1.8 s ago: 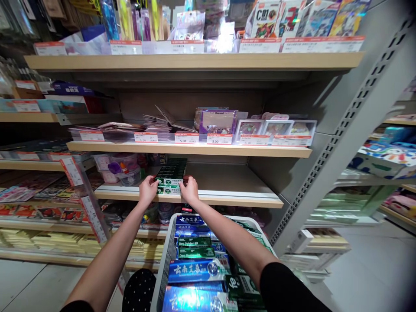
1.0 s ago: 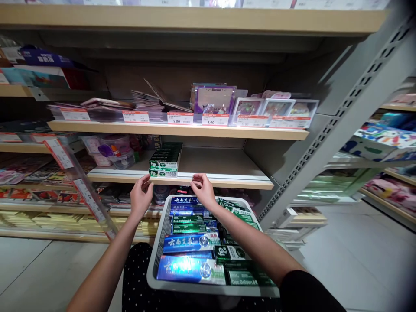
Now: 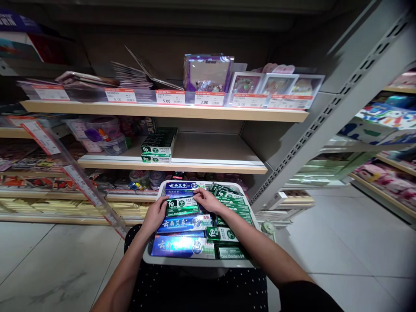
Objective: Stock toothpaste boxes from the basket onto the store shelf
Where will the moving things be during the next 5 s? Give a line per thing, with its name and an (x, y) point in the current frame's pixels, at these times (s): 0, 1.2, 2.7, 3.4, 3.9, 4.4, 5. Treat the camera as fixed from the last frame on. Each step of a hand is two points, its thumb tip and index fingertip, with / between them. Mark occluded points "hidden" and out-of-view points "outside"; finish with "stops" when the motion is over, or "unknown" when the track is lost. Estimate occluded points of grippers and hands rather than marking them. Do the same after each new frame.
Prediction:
green and white toothpaste box: (182, 206) (181, 199) (156, 150) stops
left hand: (167, 201)/(170, 196) (169, 199)/(166, 197) (144, 149)/(142, 146) (143, 150)/(139, 143) (152, 185)/(152, 179) (170, 215)/(175, 210) (171, 204)/(170, 198)
right hand: (193, 197)/(193, 195) (192, 199)/(195, 194) (168, 150)/(171, 148) (170, 152)/(175, 148) (183, 180)/(183, 176) (195, 213)/(190, 206) (192, 200)/(193, 199)

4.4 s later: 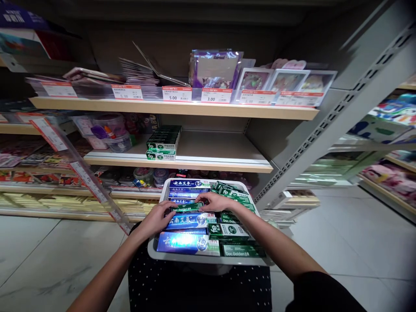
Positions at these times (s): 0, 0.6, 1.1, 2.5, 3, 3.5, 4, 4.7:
green and white toothpaste box: (187, 208) (187, 201) (186, 198) (160, 151) (161, 152) (161, 151) (162, 147) (162, 147)
left hand: (176, 212)/(180, 207) (176, 201)/(175, 195) (174, 198)/(171, 197) (149, 151)/(146, 146) (150, 148)/(147, 144) (152, 146)/(149, 143) (152, 152)/(149, 145) (227, 192)/(223, 182)
right hand: (201, 211)/(195, 204) (197, 197)/(197, 197) (198, 197)/(198, 190) (172, 152)/(175, 146) (171, 149)/(176, 144) (172, 147)/(176, 144) (188, 150)/(193, 143) (243, 186)/(240, 190)

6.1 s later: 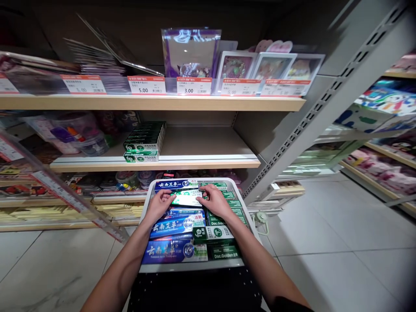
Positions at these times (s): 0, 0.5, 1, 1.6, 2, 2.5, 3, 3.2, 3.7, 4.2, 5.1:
green and white toothpaste box: (187, 198) (177, 189) (142, 153) (139, 151) (141, 149) stops
green and white toothpaste box: hidden hidden (186, 195) (186, 195) (186, 195) (186, 195) (186, 196) (186, 196) (182, 197) (181, 197) (162, 172)
left hand: (177, 196)/(173, 194) (163, 184)/(162, 181) (128, 153)/(122, 148) (127, 148)/(123, 145) (128, 146)/(125, 144) (127, 156)/(124, 150) (168, 197)/(168, 193) (169, 198)/(168, 195) (171, 202)/(169, 199) (168, 198)/(165, 197) (148, 174)/(145, 170)
right hand: (198, 197)/(199, 190) (191, 187)/(192, 183) (154, 153)/(160, 147) (152, 149)/(156, 144) (154, 145)/(156, 142) (168, 149)/(171, 146) (199, 188)/(201, 188) (198, 194)/(203, 196) (194, 199)/(199, 198) (195, 198)/(198, 198) (176, 173)/(181, 167)

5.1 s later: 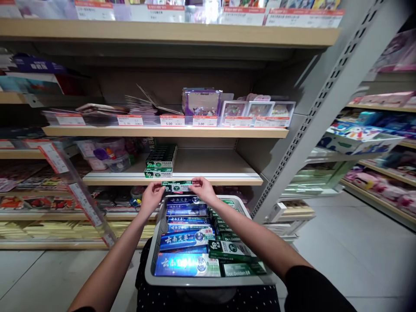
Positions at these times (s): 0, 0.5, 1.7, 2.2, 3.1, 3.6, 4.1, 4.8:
green and white toothpaste box: (177, 186) (158, 169) (159, 165) stops
green and white toothpaste box: (228, 249) (228, 249) (228, 249) (228, 249) (228, 249) (228, 242) (214, 231) (167, 179)
green and white toothpaste box: hidden hidden hidden (221, 201) (202, 208) stops
left hand: (166, 187)/(162, 184) (147, 168)/(144, 165) (151, 167)/(145, 159) (207, 214)/(207, 201) (193, 204)/(194, 203) (204, 227)/(204, 228) (202, 235)/(201, 227) (156, 180)/(153, 176)
right hand: (189, 186)/(193, 182) (169, 168)/(172, 164) (181, 167)/(185, 162) (237, 209)/(233, 195) (216, 223)/(215, 215) (240, 245)/(232, 231) (231, 227)/(229, 235) (178, 176)/(183, 173)

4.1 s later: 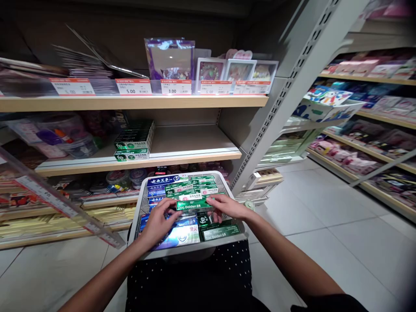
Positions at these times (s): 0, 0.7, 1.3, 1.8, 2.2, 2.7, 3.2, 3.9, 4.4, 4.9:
green and white toothpaste box: (194, 205) (140, 160) (130, 150) (131, 147) stops
green and white toothpaste box: (214, 220) (214, 220) (214, 220) (214, 220) (214, 220) (214, 220) (214, 220) (210, 216) (205, 208) (149, 163)
left hand: (181, 211)/(180, 204) (126, 162)/(122, 159) (115, 148)/(112, 145) (118, 145)/(115, 143) (119, 145)/(114, 142) (118, 147)/(112, 135) (187, 193)/(190, 190) (207, 224)/(207, 219) (194, 208)/(192, 218) (132, 164)/(126, 161)
right hand: (208, 200)/(207, 207) (152, 156)/(158, 152) (141, 147)/(144, 143) (144, 143)/(146, 141) (144, 144)/(147, 141) (171, 148)/(175, 143) (215, 185)/(214, 179) (225, 221)/(220, 218) (223, 214)/(220, 204) (158, 163)/(165, 159)

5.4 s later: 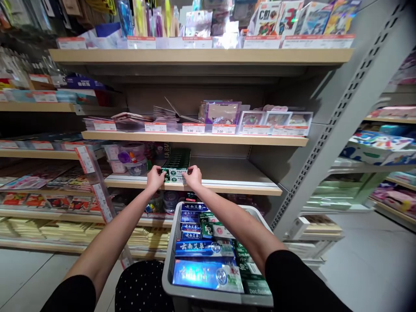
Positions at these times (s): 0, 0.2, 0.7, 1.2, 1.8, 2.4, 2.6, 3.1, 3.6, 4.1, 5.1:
green toothpaste box with pink seal: hidden hidden hidden (255, 269) (255, 269) (257, 268) (261, 274) (267, 267) (217, 199) (208, 181) (209, 179)
left hand: (165, 172)/(162, 169) (166, 171)/(163, 168) (167, 169)/(166, 167) (167, 170)/(163, 166) (209, 197)/(211, 193) (270, 300)/(254, 280) (266, 294)/(255, 279) (257, 264)/(257, 253) (207, 197)/(202, 193) (199, 181)/(197, 177) (198, 194)/(196, 186)
right hand: (184, 173)/(188, 170) (184, 171)/(188, 169) (186, 169)/(188, 169) (189, 169)/(194, 167) (252, 208)/(253, 204) outside/(273, 279) (291, 300)/(277, 279) (292, 274)/(281, 264) (233, 202)/(235, 197) (221, 182)/(220, 179) (232, 198)/(230, 194)

